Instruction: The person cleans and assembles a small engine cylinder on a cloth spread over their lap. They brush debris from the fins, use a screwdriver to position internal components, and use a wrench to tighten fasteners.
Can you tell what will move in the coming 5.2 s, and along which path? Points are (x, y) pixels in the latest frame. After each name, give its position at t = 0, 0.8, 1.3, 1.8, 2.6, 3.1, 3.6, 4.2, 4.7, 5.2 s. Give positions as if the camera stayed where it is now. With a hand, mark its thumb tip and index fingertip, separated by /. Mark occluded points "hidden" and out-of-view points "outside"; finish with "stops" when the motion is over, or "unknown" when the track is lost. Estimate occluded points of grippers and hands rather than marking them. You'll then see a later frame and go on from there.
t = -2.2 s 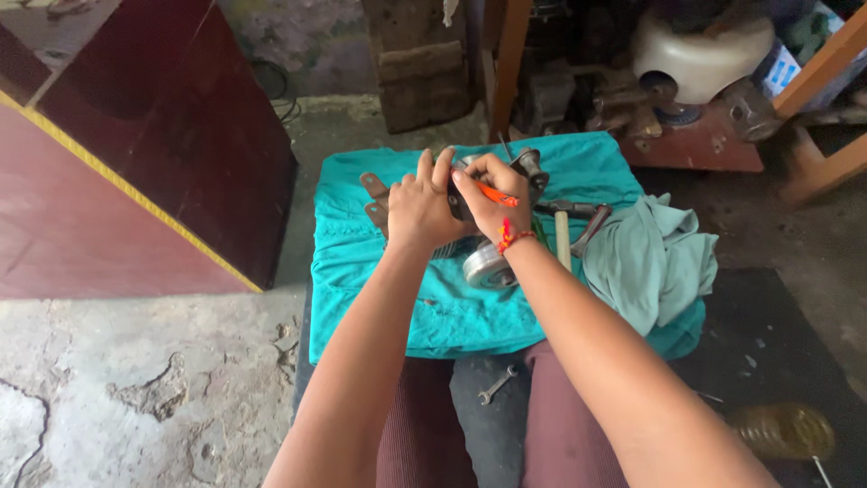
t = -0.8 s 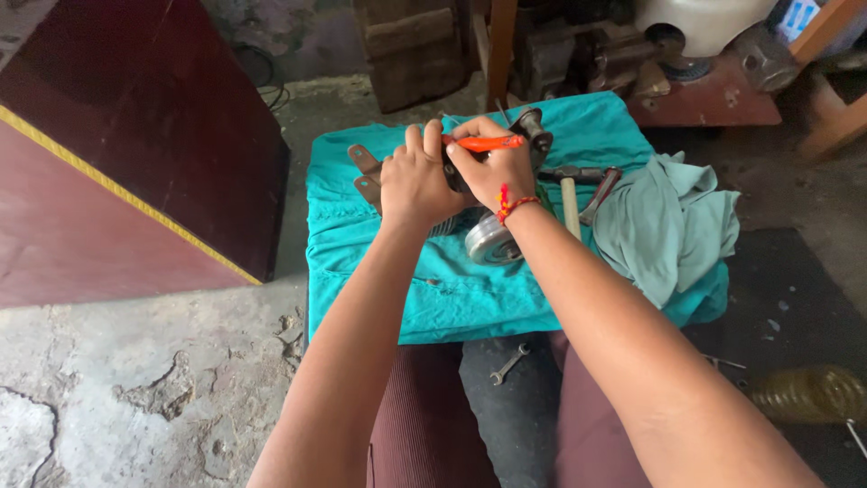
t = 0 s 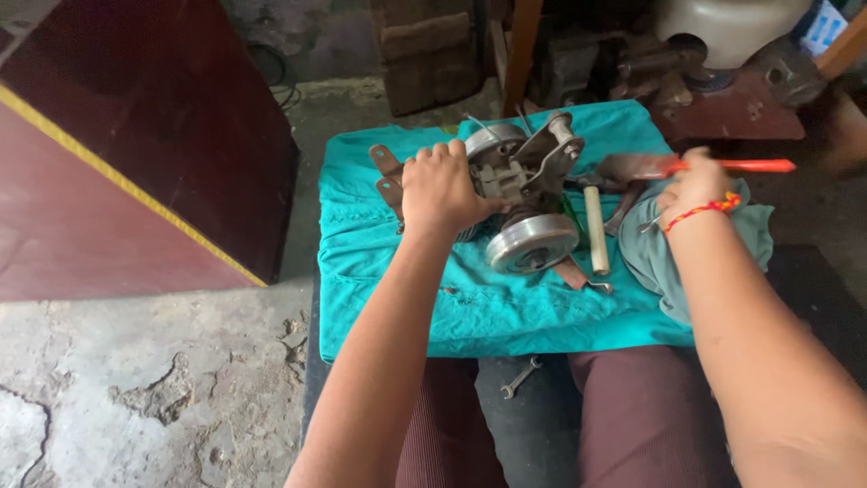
orange-handled metal tool: (691, 165) (677, 181) stops
silver open-ended wrench: (653, 224) (488, 126) (485, 138) (480, 141) (489, 203) (486, 201) (469, 202) stops
small engine with finned cylinder: (496, 190) (488, 190) (493, 193) (486, 195) (479, 185) stops
left hand: (504, 208)/(456, 158) (501, 210)/(454, 166) (468, 211)/(439, 176) (435, 171)/(417, 164) (439, 173)/(414, 164) (438, 173)/(413, 164) (438, 174)/(410, 166) (439, 172)/(412, 164) (440, 174)/(414, 165) (440, 184)/(414, 173)
right hand: (701, 141)/(691, 157) (492, 77)/(469, 109) (498, 87)/(474, 120) (466, 103)/(471, 97) (493, 195)/(488, 191) (490, 194)/(483, 188) (477, 222)/(482, 221) (476, 209)/(483, 210) (462, 206)/(482, 210) (471, 206)/(487, 204)

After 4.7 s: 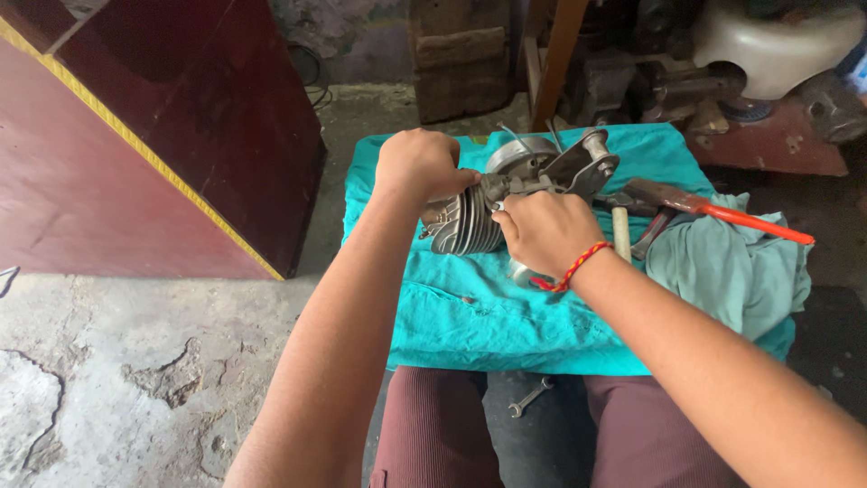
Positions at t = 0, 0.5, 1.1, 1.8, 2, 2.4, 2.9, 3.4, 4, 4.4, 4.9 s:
silver open-ended wrench: (504, 209) (507, 209) (509, 207) (515, 209) (525, 211) (513, 204) hidden hidden (485, 260) (508, 165) hidden
left hand: (475, 183)/(449, 172) (474, 193)/(449, 180) (473, 191)/(448, 175) (474, 186)/(449, 174) (474, 187)/(449, 174) (472, 187)/(447, 176) (462, 153)/(454, 154) (459, 139)/(458, 149) (463, 135)/(461, 142) (458, 147)/(457, 153) (466, 155)/(459, 153)
right hand: (496, 217)/(515, 223) (505, 218)/(519, 217) (508, 210)/(517, 221) (516, 217)/(526, 215) (522, 205)/(537, 207) (503, 193)/(500, 187) (473, 164)/(470, 182) (434, 170)/(446, 193) (419, 294)/(445, 295) (499, 170)/(487, 161) (532, 141)/(516, 153)

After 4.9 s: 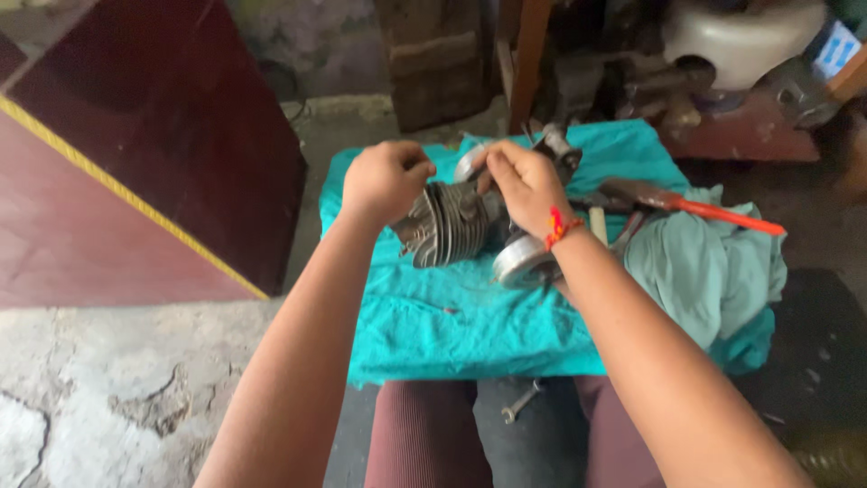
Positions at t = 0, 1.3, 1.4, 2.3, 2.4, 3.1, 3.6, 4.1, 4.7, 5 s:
silver open-ended wrench: hidden (494, 200) (495, 199) (486, 180) (488, 178) (458, 186) (456, 196) (453, 178) stops
left hand: (431, 170)/(425, 168) (430, 176)/(424, 172) (427, 180)/(420, 174) (442, 188)/(430, 179) (447, 190)/(443, 178) (445, 170)/(433, 167) (444, 177)/(438, 163) (439, 171)/(439, 162) (430, 179)/(446, 159) (437, 190)/(448, 167)
right hand: (493, 154)/(480, 166) (502, 150)/(492, 163) (501, 148)/(491, 162) (506, 142)/(494, 148) (508, 146)/(495, 147) (478, 197)/(476, 188) (471, 209)/(465, 192) (473, 190)/(475, 202) (478, 181)/(483, 198) (475, 183)/(481, 191)

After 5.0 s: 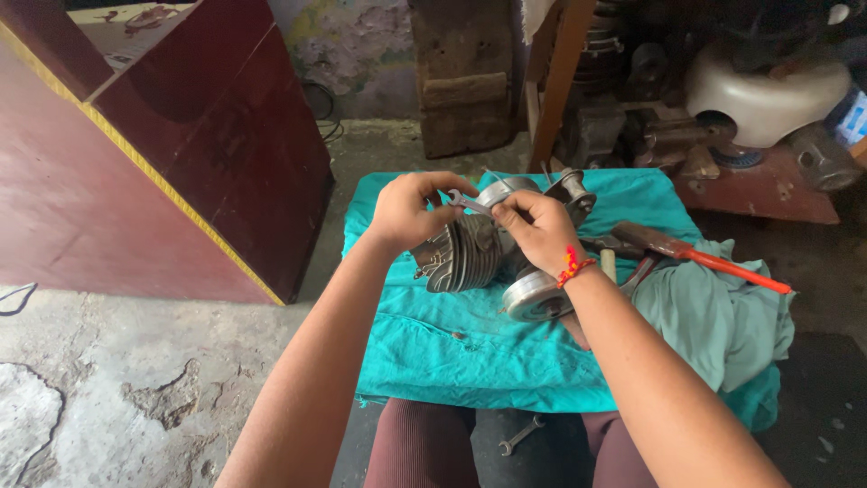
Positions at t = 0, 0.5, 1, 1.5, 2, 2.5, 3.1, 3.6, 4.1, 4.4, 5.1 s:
silver open-ended wrench: (477, 206) (492, 225) (484, 262) (492, 266) (479, 260) (480, 260) (477, 261) (479, 262) (485, 259) (484, 258) (491, 263)
left hand: (457, 215)/(469, 194) (474, 240)/(457, 245) (481, 273)/(485, 286) (490, 279)/(492, 290) (469, 270)/(478, 283) (468, 270)/(474, 288) (469, 268)/(470, 284) (469, 265)/(473, 289) (478, 261)/(480, 292) (481, 264)/(491, 292) (490, 268)/(509, 289)
right hand: (494, 211)/(498, 219) (502, 200)/(497, 215) (492, 210)/(494, 217) (491, 213)/(493, 216) (491, 214)/(493, 218) (488, 221)/(493, 220) (493, 239)/(494, 223) stops

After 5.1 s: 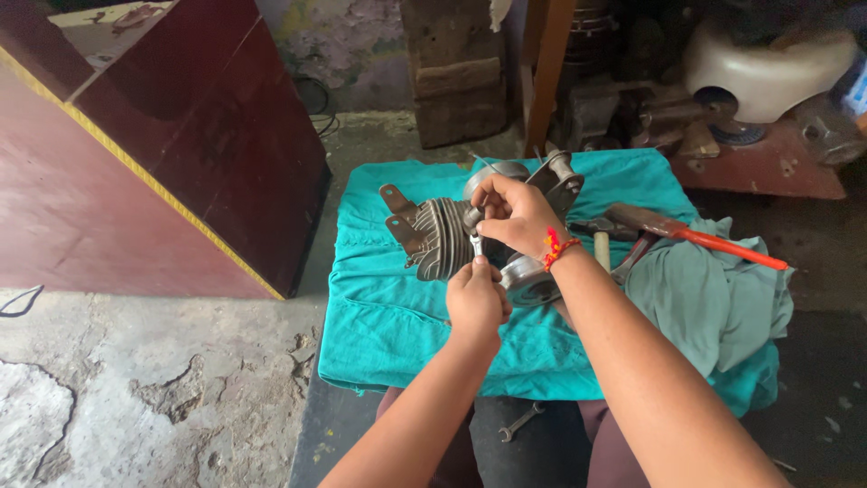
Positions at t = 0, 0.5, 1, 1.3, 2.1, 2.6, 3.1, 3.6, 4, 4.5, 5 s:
silver open-ended wrench: (478, 252) (475, 249) (471, 247) (476, 246) (493, 188) (508, 237) (481, 250) (481, 240) (490, 238) (497, 236) (454, 257)
left hand: (478, 257)/(497, 278) (472, 257)/(487, 279) (467, 248)/(475, 270) (477, 248)/(489, 268) (442, 210)/(443, 196) (439, 201)/(442, 195) stops
right hand: (481, 227)/(479, 210) (484, 226)/(481, 210) (482, 226)/(481, 210) (483, 227)/(481, 211) (504, 184)/(504, 206) (522, 233)/(516, 247) (484, 264)/(477, 273) (483, 259)/(480, 232) (497, 243)/(486, 231) (504, 241)/(501, 241) (460, 265)/(451, 269)

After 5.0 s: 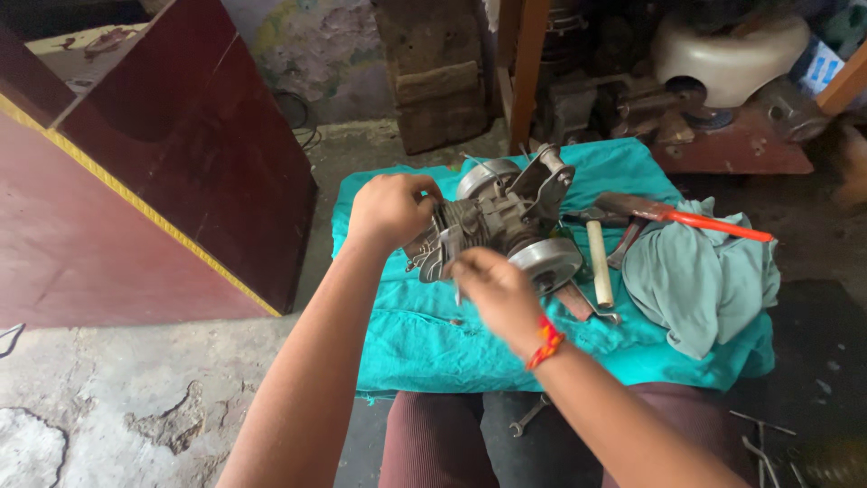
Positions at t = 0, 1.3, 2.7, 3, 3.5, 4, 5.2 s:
silver open-ended wrench: (452, 260) (482, 243) (471, 266) (467, 269) (488, 258) (495, 262) (480, 246)
left hand: (428, 206)/(436, 201) (424, 202)/(430, 198) (426, 203)/(431, 199) (427, 204)/(432, 199) (424, 205)/(429, 201) (436, 217)/(437, 202) (489, 288)/(495, 283)
right hand: (459, 268)/(450, 273) (486, 244)/(492, 238) (469, 250)/(460, 260) (465, 250)/(456, 258) (479, 245)/(479, 261) (480, 241)/(480, 258) (589, 254)/(604, 249)

